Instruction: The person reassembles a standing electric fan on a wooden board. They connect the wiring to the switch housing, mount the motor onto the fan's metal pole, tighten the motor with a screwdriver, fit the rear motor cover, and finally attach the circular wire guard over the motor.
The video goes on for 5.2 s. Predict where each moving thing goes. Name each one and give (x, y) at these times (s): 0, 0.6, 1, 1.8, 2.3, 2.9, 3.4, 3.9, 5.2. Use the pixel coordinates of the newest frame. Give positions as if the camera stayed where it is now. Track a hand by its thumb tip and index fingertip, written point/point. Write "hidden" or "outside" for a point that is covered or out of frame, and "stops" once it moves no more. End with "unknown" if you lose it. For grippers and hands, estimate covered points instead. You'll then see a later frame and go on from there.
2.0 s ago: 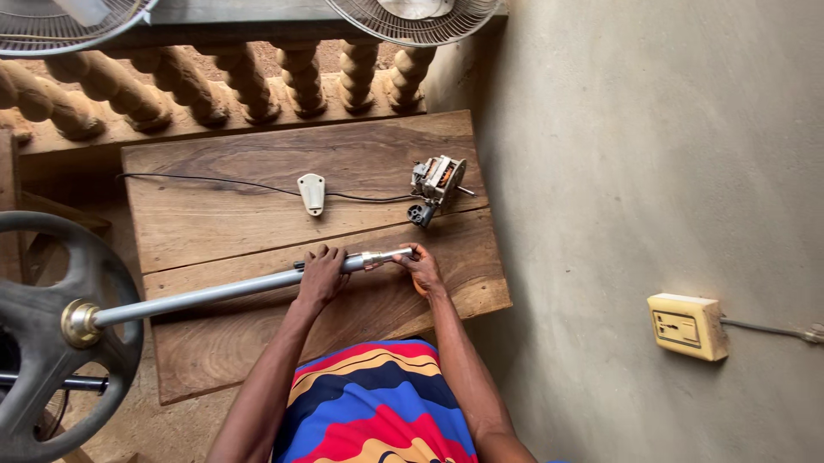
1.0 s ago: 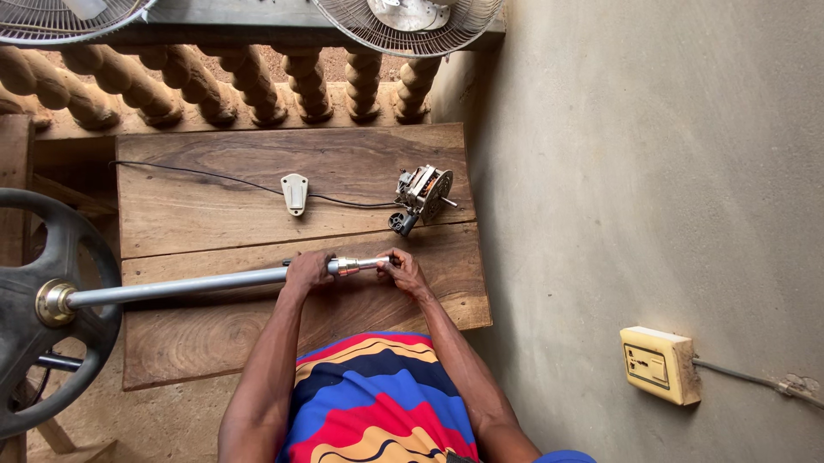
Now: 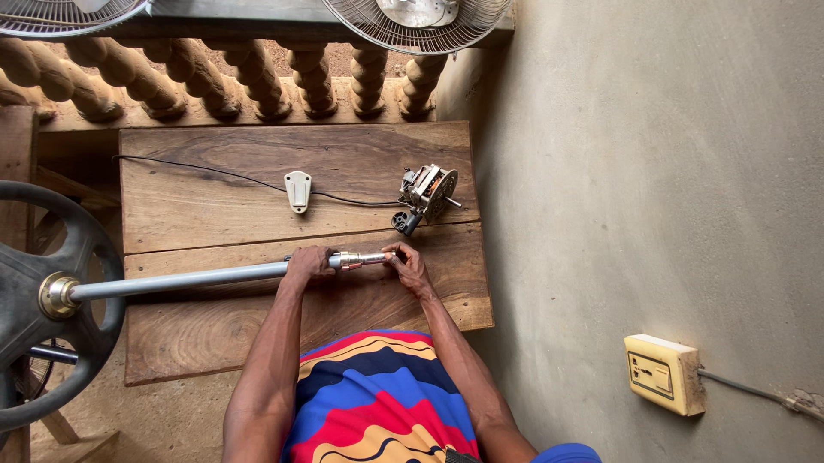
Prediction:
fan stand with metal pole and round base: (131, 287) (132, 285) (126, 285) (126, 288) (127, 286) (133, 285) (139, 289) (150, 286) (161, 288)
fan motor with black cord: (429, 192) (427, 193) (423, 191) (440, 224) (443, 232) (436, 231) stops
black-handled screwdriver: (288, 259) (288, 257) (287, 255) (286, 256) hidden hidden hidden (306, 251) (223, 258)
left hand: (341, 272)/(342, 249) (339, 270)/(341, 248) (339, 267)/(340, 248) (336, 268)/(340, 248) (340, 268)/(341, 247) (346, 261)/(349, 239) (351, 268)/(350, 249) (358, 270)/(359, 242) (266, 213)/(255, 248)
right hand: (380, 246)/(378, 249) (436, 175)/(464, 173) (416, 174)/(445, 164) (444, 219)/(468, 210) (454, 231)/(473, 227) (446, 227)/(464, 223) (446, 239)/(462, 234) stops

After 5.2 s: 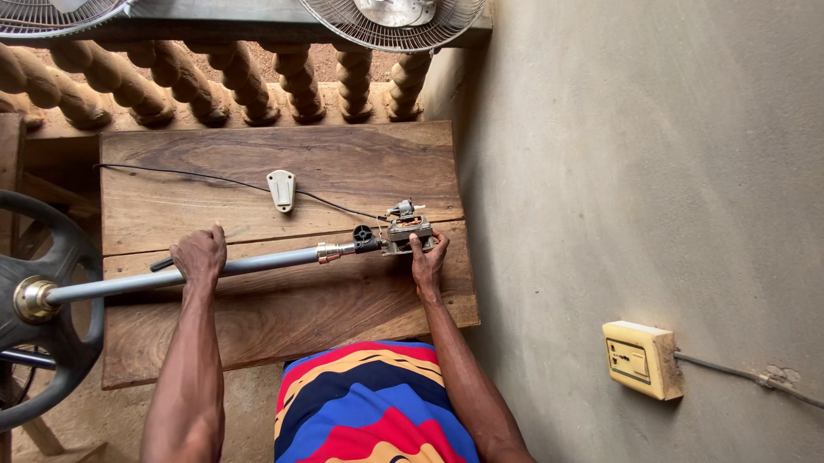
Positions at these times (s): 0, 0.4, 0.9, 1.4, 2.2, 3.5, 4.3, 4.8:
fan stand with metal pole and round base: (111, 287) (111, 287) (108, 282) (101, 275) (75, 267) (83, 264) stops
fan motor with black cord: (407, 231) (405, 230) (402, 223) (400, 221) (396, 212) (401, 201) stops
black-handled screwdriver: (180, 257) (323, 241) (336, 263) (324, 266) (300, 245) (283, 128) outside (292, 156)
left hand: (227, 211)/(216, 247) (321, 210)/(330, 240) (322, 223)/(330, 230) (297, 219)/(323, 239) (267, 201)/(295, 202) (203, 180)/(213, 186) (193, 162)/(195, 171) (188, 154)/(190, 164)
right hand: (413, 231)/(433, 228) (409, 230)/(431, 227) (407, 220)/(431, 221) (405, 216)/(428, 217) (394, 202)/(426, 196) (268, 135)/(274, 140) outside (270, 160)/(274, 159)

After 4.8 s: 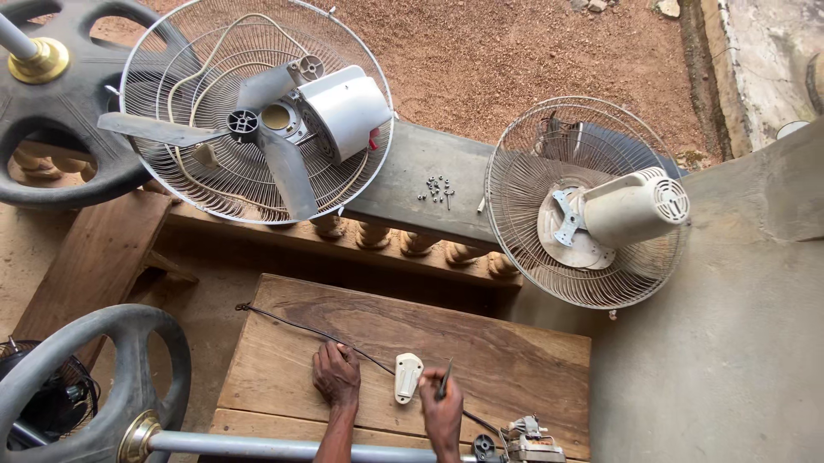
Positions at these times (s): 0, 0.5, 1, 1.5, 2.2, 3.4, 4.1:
fan stand with metal pole and round base: (206, 444) (206, 444) outside outside outside outside outside
fan motor with black cord: (533, 444) (533, 444) outside outside outside outside outside
black-handled screwdriver: (444, 382) (512, 410) (548, 427) hidden hidden (528, 459) outside
left hand: (339, 343)/(337, 351) (361, 363)/(365, 365) outside/(485, 440) outside/(493, 452) outside/(490, 455) outside outside
right hand: (422, 380)/(423, 376) (504, 416)/(502, 410) (534, 432)/(533, 425) outside/(490, 456) outside/(493, 460) (523, 462)/(515, 448) outside/(536, 459)

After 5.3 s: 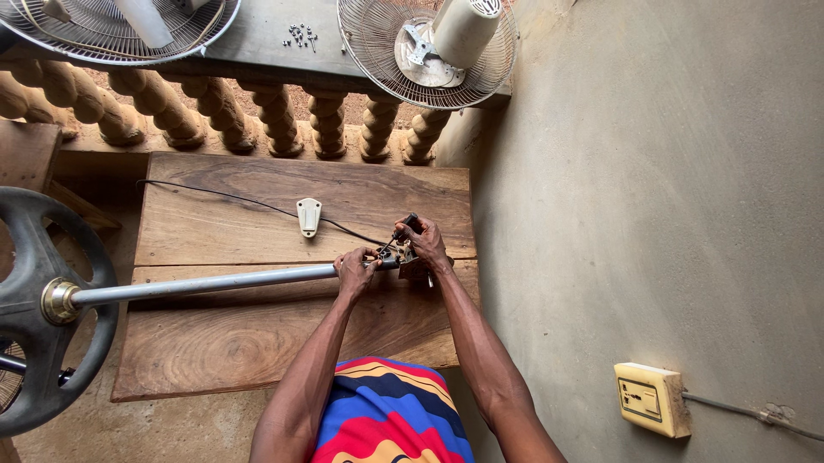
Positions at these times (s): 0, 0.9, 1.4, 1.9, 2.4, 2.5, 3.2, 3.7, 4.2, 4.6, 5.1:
fan motor with black cord: (411, 258) (411, 258) (411, 258) (411, 258) (411, 258) (411, 258) (411, 258) (411, 258) (411, 258) (411, 258) (431, 255)
black-handled screwdriver: (403, 229) (404, 232) (403, 231) (402, 230) (382, 231) (382, 233) (382, 239) (380, 237) (383, 242) (387, 240) (449, 236)
left hand: (387, 258)/(378, 249) (387, 259)/(379, 250) (386, 259)/(379, 251) (387, 259)/(378, 250) (387, 260)/(380, 250) (387, 261)/(380, 250) (381, 263)/(382, 250) (379, 265)/(375, 255) (367, 270)/(376, 255) (369, 273)/(375, 254) (354, 281)/(341, 261)
right hand: (394, 221)/(393, 221) (393, 224)/(388, 222) (394, 224)/(391, 223) (395, 223)/(393, 223) (357, 225)/(368, 205) (362, 221)/(378, 209) (367, 228)/(374, 214) (363, 225)/(374, 217) (376, 239)/(370, 232) (372, 225)/(380, 224) (454, 217)/(443, 241)

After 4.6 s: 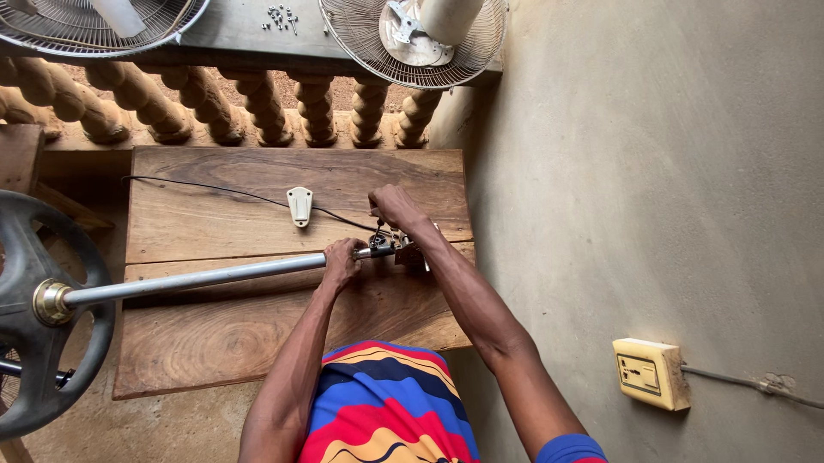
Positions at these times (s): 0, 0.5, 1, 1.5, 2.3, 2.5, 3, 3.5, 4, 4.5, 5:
fan motor with black cord: (407, 247) (422, 231) stops
black-handled screwdriver: (380, 224) (443, 217) (439, 221) (397, 213) (392, 214) (392, 214) (370, 213) (370, 223) (372, 225) stops
left hand: (364, 258)/(369, 239) (350, 267)/(335, 247) (364, 269)/(334, 246) (378, 250)/(374, 238) (377, 247)/(374, 240) (377, 247)/(375, 240) (377, 245)/(375, 237) (375, 252)/(375, 239) stops
right hand: (364, 209)/(372, 208) (448, 197)/(437, 223) (448, 204)/(437, 225) (391, 203)/(391, 200) (386, 202)/(386, 204) (387, 201)/(387, 204) (348, 202)/(359, 193) (351, 218)/(354, 203) (370, 224)/(360, 214) (362, 229)/(368, 213) (361, 220)/(376, 214)

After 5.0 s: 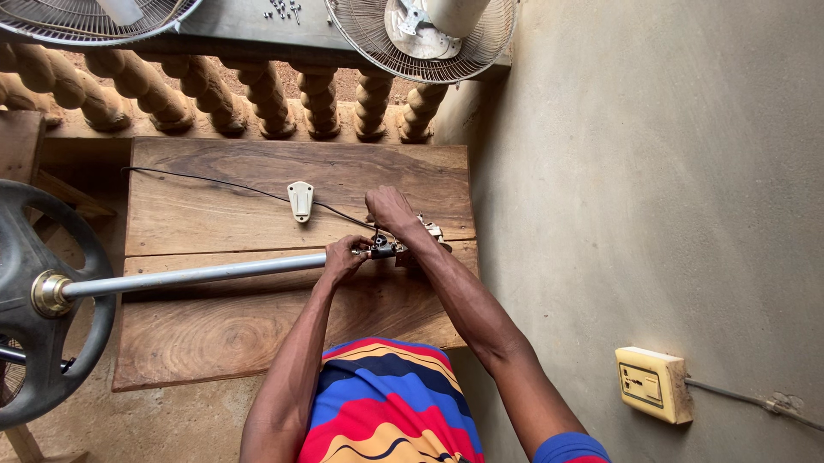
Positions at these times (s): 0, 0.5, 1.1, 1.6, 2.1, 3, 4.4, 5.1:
fan stand with metal pole and round base: (122, 284) (122, 284) (122, 283) (122, 280) (128, 280) (121, 278) (111, 289) (107, 291)
fan motor with black cord: (425, 238) (425, 238) (425, 238) (422, 234) (438, 234) (427, 242) (387, 232) (399, 228)
black-handled screwdriver: (376, 228) (376, 229) (403, 219) (458, 254) (458, 253) (453, 238) (449, 202) (448, 217)
left hand: (377, 251)/(377, 236) (375, 251)/(375, 235) (374, 250)/(375, 235) (378, 250)/(377, 237) (377, 249)/(361, 228) (306, 274)/(287, 250) (359, 249)/(343, 233) (341, 258)/(337, 242)
right hand: (363, 217)/(378, 211) (374, 211)/(377, 210) (393, 203)/(404, 215) (456, 240)/(451, 265) (456, 240)/(453, 268) (458, 236)/(448, 254) (424, 226)/(430, 204) (422, 218)/(427, 218)

